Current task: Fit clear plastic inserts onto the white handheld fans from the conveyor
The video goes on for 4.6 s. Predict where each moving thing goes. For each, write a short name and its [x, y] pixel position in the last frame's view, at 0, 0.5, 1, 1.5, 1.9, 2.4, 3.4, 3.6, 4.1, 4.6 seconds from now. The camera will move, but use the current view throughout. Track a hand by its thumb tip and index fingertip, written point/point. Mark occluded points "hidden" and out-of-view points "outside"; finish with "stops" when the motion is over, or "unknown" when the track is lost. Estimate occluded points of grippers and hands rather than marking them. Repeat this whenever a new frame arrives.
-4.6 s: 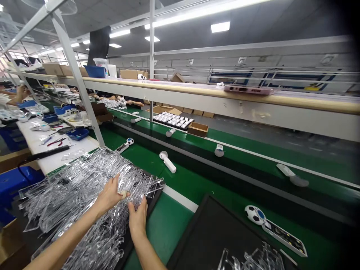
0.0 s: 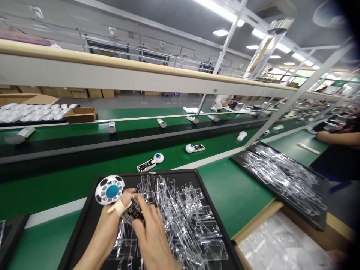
white soccer-pattern handheld fan: [120, 201] [126, 203] outside stops
white handheld fan with blue hub: [151, 162] [151, 162] [151, 162] [144, 162] [86, 162] outside outside [13, 235] [78, 234] [99, 159]
clear plastic insert: [132, 211] [137, 214] [98, 161] hidden hidden hidden hidden hidden hidden hidden
clear plastic insert: hidden hidden [193, 192] [171, 196] [88, 267] outside [80, 220] [82, 220] [111, 228] [103, 168]
left hand: [132, 196]/[133, 191] [137, 192]/[137, 187] [127, 154]/[120, 150] [144, 171]/[144, 161] [103, 146]/[98, 141] [17, 193]/[35, 192] [63, 201]/[68, 195] [61, 201]/[78, 191] [105, 220]/[105, 210] [107, 154]/[100, 155]
right hand: [138, 215]/[139, 194] [153, 197]/[143, 210] [201, 210]/[188, 194] [171, 197]/[173, 179] outside/[82, 251] outside [78, 228]/[88, 201] [91, 229]/[97, 201] [128, 206]/[121, 221] [166, 197]/[166, 194]

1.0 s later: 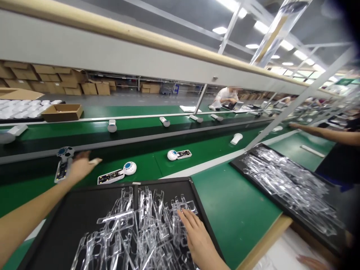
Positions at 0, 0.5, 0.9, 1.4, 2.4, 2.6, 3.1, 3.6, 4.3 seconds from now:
white handheld fan with blue hub: [118, 173] [115, 176] outside hidden hidden hidden outside [55, 171] outside
white handheld fan with blue hub: [179, 155] [179, 155] [179, 155] [179, 155] [179, 155] [179, 155] [179, 155] [179, 155] [100, 171]
clear plastic insert: [184, 208] [151, 225] outside outside outside outside outside [69, 180] hidden
clear plastic insert: hidden hidden hidden hidden hidden hidden hidden [146, 211] [130, 229]
left hand: [104, 160]/[97, 155] [125, 181]/[128, 168] [51, 156]/[50, 147] outside outside outside outside/[38, 260] [75, 162]/[68, 163] [107, 165]/[99, 162]
right hand: [194, 235]/[178, 212] [148, 228]/[157, 196] outside outside outside/[8, 247] outside/[17, 251] [75, 253]/outside [149, 218]/[149, 213] [156, 227]/[148, 220]

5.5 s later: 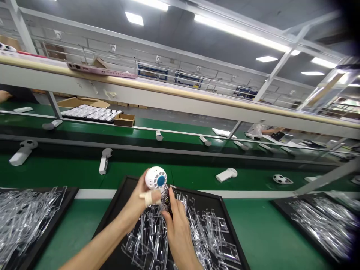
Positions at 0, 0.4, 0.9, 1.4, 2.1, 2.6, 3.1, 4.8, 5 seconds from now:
white handheld fan with blue hub: [159, 188] [159, 213] [174, 194] [156, 158] [97, 158] stops
white handheld fan with blue hub: [227, 175] [227, 175] [227, 175] [227, 175] [221, 172] [223, 169] [208, 171] hidden [86, 225]
clear plastic insert: [164, 200] [170, 210] [173, 208] [144, 166] [96, 163] stops
clear plastic insert: hidden hidden hidden [186, 203] hidden hidden [192, 213] hidden [142, 213]
left hand: [161, 189]/[155, 173] [170, 213]/[166, 202] [171, 191]/[167, 190] [150, 161]/[143, 155] [216, 180]/[209, 167] [212, 171]/[209, 160] [167, 164]/[170, 166] unknown
right hand: [167, 210]/[170, 189] [185, 201]/[173, 204] [190, 199]/[182, 210] [182, 206]/[190, 195] unknown

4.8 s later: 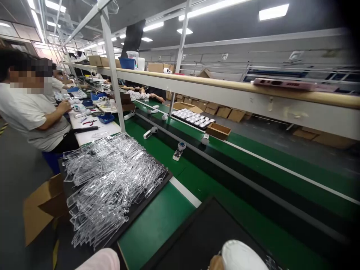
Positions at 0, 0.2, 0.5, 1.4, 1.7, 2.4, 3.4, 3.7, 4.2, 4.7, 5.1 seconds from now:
bunch of clear plastic inserts: hidden hidden hidden outside outside outside outside [255, 263] outside [226, 259] [175, 201]

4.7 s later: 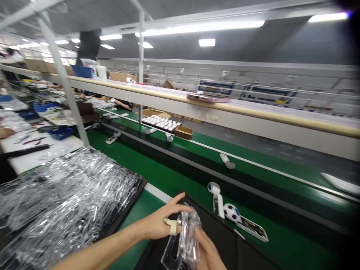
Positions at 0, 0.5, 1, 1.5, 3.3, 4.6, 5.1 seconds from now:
white soccer-pattern handheld fan: [244, 221] [244, 221] [244, 221] [244, 221] [190, 183] [242, 223] [228, 232]
bunch of clear plastic inserts: [188, 236] [146, 204] [94, 168] hidden hidden hidden hidden
clear plastic insert: hidden hidden hidden hidden [229, 251] [239, 238] [241, 244]
left hand: [181, 232]/[193, 212] [144, 211]/[144, 199] [96, 170]/[93, 168] [130, 167]/[125, 160] [186, 177]/[181, 173] [235, 215]/[231, 210] [234, 236]/[224, 220]
right hand: [194, 227]/[190, 223] [148, 194]/[149, 192] [192, 230]/[195, 222] [213, 227]/[217, 219] [228, 263]/[216, 246] [231, 254]/[237, 229] [252, 236]/[230, 238]

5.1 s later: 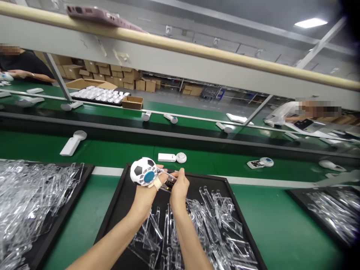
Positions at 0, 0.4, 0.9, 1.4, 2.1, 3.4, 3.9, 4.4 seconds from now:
white soccer-pattern handheld fan: [154, 176] [145, 162] [120, 139] stops
white handheld fan with blue hub: [172, 157] [172, 157] [172, 157] [170, 147] [189, 166] [112, 145] stops
white handheld fan with blue hub: [260, 163] [260, 163] [260, 163] [260, 163] [260, 163] [260, 163] [277, 169] outside
clear plastic insert: [167, 180] [152, 172] [122, 144] [122, 144] [122, 144] hidden hidden hidden
clear plastic insert: hidden hidden hidden [181, 182] [181, 178] [107, 150] stops
left hand: [167, 175]/[161, 167] [150, 157]/[150, 159] [155, 149]/[152, 139] [166, 139]/[169, 140] [180, 159]/[183, 157] [198, 146]/[192, 147] [228, 162]/[223, 163] [243, 157]/[237, 160]
right hand: [184, 168]/[170, 177] [164, 169]/[160, 176] unknown

